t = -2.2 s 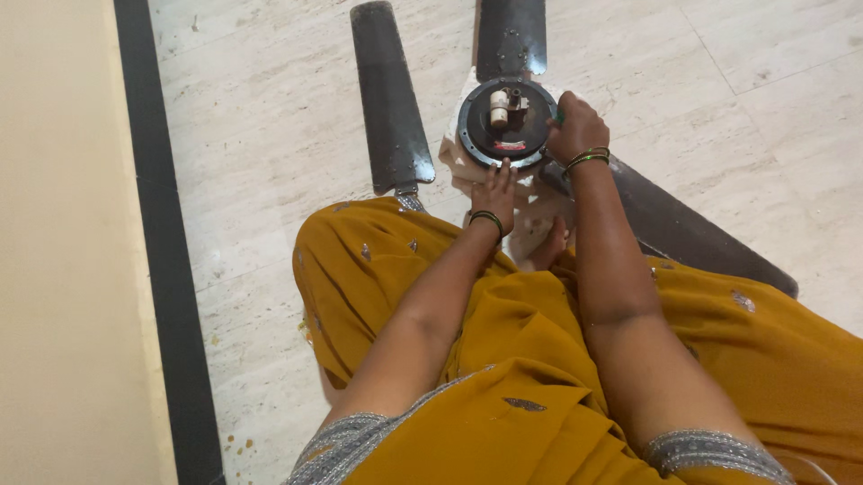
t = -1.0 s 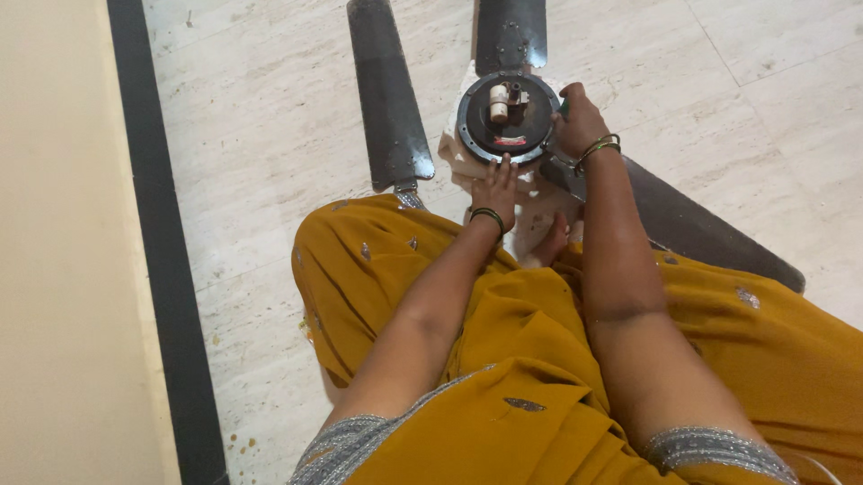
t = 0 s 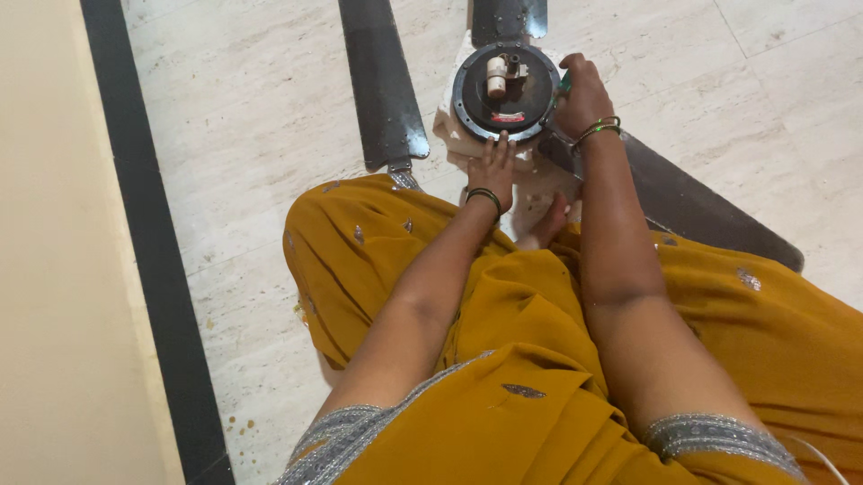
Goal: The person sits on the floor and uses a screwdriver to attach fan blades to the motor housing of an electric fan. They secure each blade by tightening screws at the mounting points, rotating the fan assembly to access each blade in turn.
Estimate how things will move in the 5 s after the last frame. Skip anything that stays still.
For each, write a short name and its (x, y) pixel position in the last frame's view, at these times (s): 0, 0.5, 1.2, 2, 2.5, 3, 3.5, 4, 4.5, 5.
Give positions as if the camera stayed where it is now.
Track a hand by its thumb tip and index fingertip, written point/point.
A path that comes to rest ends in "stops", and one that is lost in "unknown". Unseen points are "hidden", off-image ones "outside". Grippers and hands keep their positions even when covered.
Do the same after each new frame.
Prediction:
green-handled screwdriver: (564, 86) (571, 88) (560, 93) (559, 92) (567, 101) (562, 95) (566, 89) (556, 98) (565, 110) (558, 103)
right hand: (562, 88)/(566, 62) (561, 87)/(578, 71) (563, 94)/(565, 84) (564, 97)/(562, 84) (558, 94)/(575, 87) (558, 96)/(565, 82) (562, 91)/(562, 71) (553, 100)/(554, 77) (572, 101)/(580, 95) (563, 104)/(561, 92)

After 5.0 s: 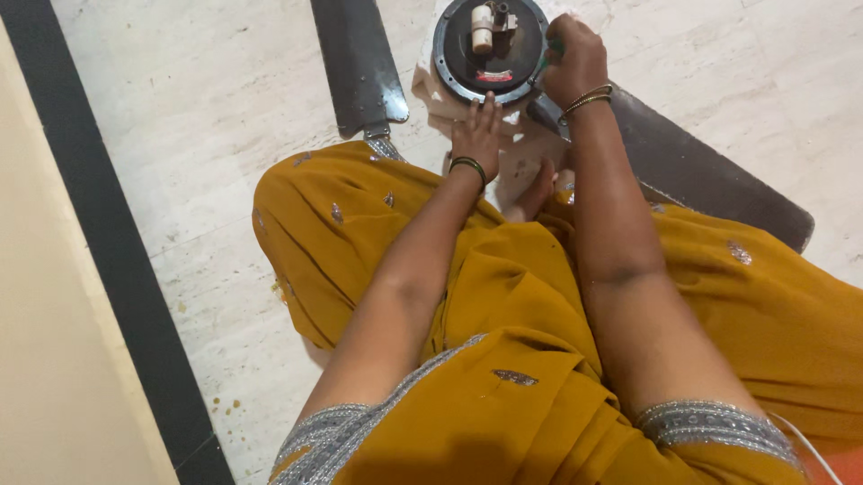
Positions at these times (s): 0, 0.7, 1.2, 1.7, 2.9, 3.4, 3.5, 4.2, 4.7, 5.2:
green-handled screwdriver: (550, 54) (554, 48) (557, 55) (557, 57) (569, 47) (562, 52) (571, 46) (566, 48) (567, 47) (566, 39)
left hand: (492, 152)/(496, 105) (488, 148)/(500, 101) (476, 154)/(475, 107) (475, 149)/(475, 104) (475, 140)/(494, 98) stops
right hand: (555, 55)/(553, 41) (562, 51)/(558, 41) (551, 62)/(557, 38) (544, 57)/(565, 43) (560, 51)/(579, 28) (555, 54)/(580, 35) (562, 49)/(590, 32) (559, 46)/(578, 29) (560, 47)/(573, 29) (556, 47)/(565, 19)

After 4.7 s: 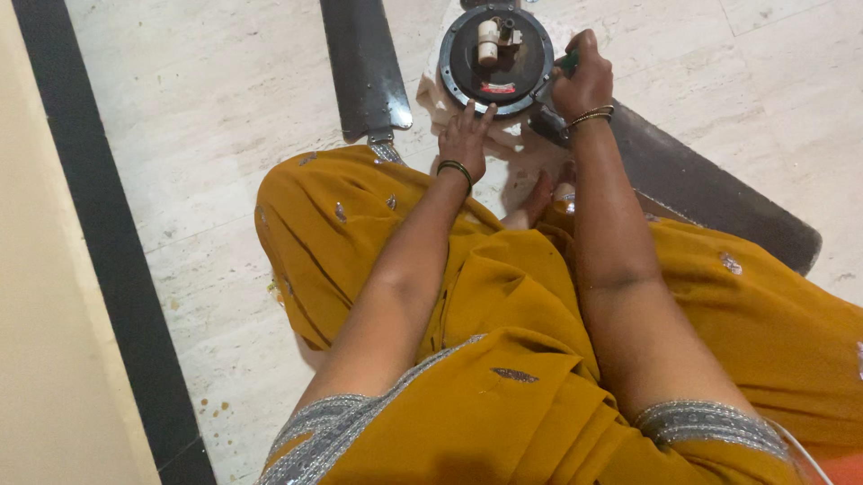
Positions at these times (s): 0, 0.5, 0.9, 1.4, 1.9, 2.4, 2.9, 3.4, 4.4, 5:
green-handled screwdriver: (566, 65) (565, 57) (562, 71) (566, 64) (560, 73) (590, 58) (587, 62) (604, 56) hidden (543, 165)
black fan motor with two blades: (496, 59) (496, 59) (496, 59) (496, 59) (496, 59) (496, 59) (496, 59) (496, 59) (483, 72) (466, 38)
white foam block: (494, 75) (494, 75) (494, 75) (494, 75) (494, 75) (494, 75) (494, 75) (494, 75) (486, 84) (468, 55)
left hand: (469, 154)/(493, 105) (472, 152)/(494, 106) (474, 151)/(495, 107) (471, 156)/(492, 109) (472, 155)/(492, 109) (475, 155)/(493, 109) (472, 157)/(494, 109) (477, 154)/(493, 111) (437, 117)/(414, 83) (425, 120)/(410, 80)
right hand: (559, 65)/(573, 49) (556, 64)/(566, 38) (561, 70)/(569, 56) (558, 69)/(570, 50) (558, 74)/(564, 60) (594, 56)/(607, 43) (588, 60)/(601, 46) (598, 56)/(604, 43) (497, 144)/(506, 142) (502, 117)/(509, 107)

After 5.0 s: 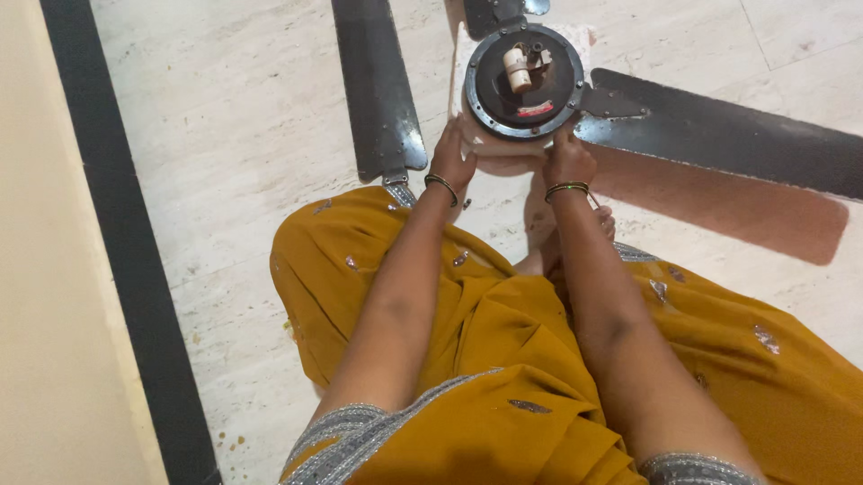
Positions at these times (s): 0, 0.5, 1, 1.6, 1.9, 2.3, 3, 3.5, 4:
green-handled screwdriver: (592, 199) (611, 183) hidden hidden hidden (549, 126) (646, 134) hidden hidden
black fan motor with two blades: (525, 81) (525, 70) (541, 57) (541, 57) (541, 57) (541, 57) (541, 57) (549, 50) (542, 52)
dark metal fan blade: (375, 78) (375, 78) (382, 62) (390, 62) (376, 50) (371, 30) (693, 23) (738, 10) (726, 22)
white foam block: (520, 94) (519, 81) (535, 71) stops
left hand: (472, 154)/(460, 116) (416, 149)/(386, 125) (407, 154)/(359, 161) (386, 148)/(390, 146) (363, 141)/(371, 135) (339, 116)/(338, 104) (518, 56)/(533, 61) (523, 4)/outside outside
right hand: (550, 152)/(557, 142) (569, 130)/(577, 109) (570, 142)/(577, 140) (566, 141)/(571, 139) (551, 132)/(563, 127) (527, 119)/(531, 128) (667, 77)/(673, 67) (706, 107)/(708, 76) (702, 109)/(705, 83)

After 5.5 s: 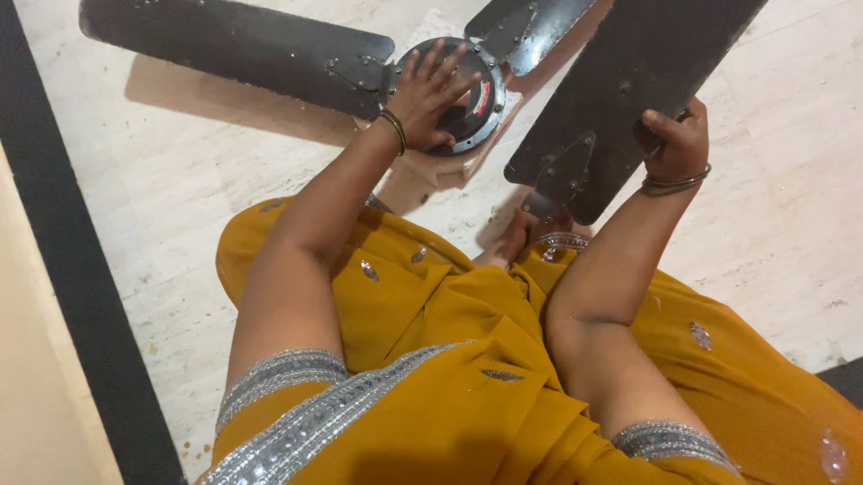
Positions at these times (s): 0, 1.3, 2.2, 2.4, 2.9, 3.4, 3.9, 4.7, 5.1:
green-handled screwdriver: hidden (618, 141) hidden hidden hidden hidden (612, 157) (582, 172) (573, 186)
black fan motor with two blades: (449, 96) (470, 52) (469, 61) (465, 66) (465, 68) (450, 71) (439, 76) (447, 87) (447, 87)
dark metal fan blade: (645, 62) (708, 56) (665, 48) (677, 45) (675, 53) (684, 52) (681, 53) (628, 103) (623, 131)
left hand: (450, 144)/(470, 77) (507, 82)/(507, 26) (458, 13)/outside (449, 15)/(444, 2) (516, 8)/(509, 25) (490, 23)/(487, 24) (467, 14)/(465, 18) (427, 182)/(417, 139) (434, 186)/(440, 143)
right hand: (651, 115)/(651, 89) (662, 94)/(655, 91) (635, 104)/(648, 81) (640, 102)/(653, 79) (640, 106)/(654, 82) (645, 110)/(661, 88) (634, 113)/(651, 91) (608, 129)/(603, 141) (602, 144)/(597, 156)

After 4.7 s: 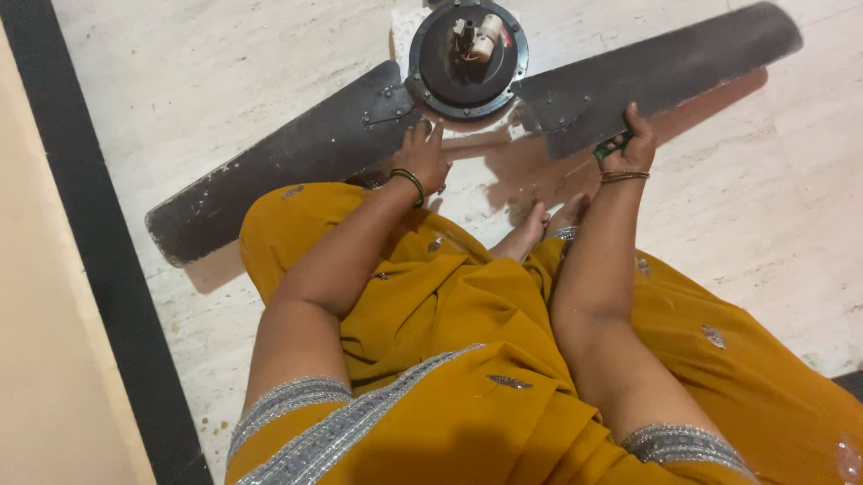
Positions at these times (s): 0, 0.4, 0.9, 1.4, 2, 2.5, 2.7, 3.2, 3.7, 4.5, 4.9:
green-handled screwdriver: (605, 150) (596, 165) (589, 163) (567, 164) (559, 165) (554, 163) (550, 166) (553, 161) (551, 181) (517, 164) (527, 150)
dark metal fan blade: (654, 75) (642, 109) (631, 105) (622, 117) (620, 134) (614, 148) (614, 146) (618, 140) (623, 135) stops
small dark screw: (436, 181) (436, 181) (436, 181) (436, 181) hidden hidden hidden hidden (456, 160) (483, 132) (497, 115)
left hand: (448, 165)/(437, 122) (454, 170)/(459, 126) (441, 167)/(460, 120) (436, 155)/(460, 111) (454, 176)/(456, 141) (446, 194)/(452, 180) (440, 209)/(453, 186) (449, 185)/(455, 183) (463, 145)/(463, 150) (490, 125)/(491, 131) (467, 88)/(478, 91)
right hand: (632, 105)/(628, 117) (626, 120)/(621, 133) (622, 118)/(614, 130) (602, 119)/(594, 128) (599, 133)/(584, 142) (596, 140)/(577, 146) (590, 140)/(572, 147) (588, 129)/(577, 139) (568, 148)/(569, 154) (489, 133)/(485, 130) (511, 120)/(507, 114)

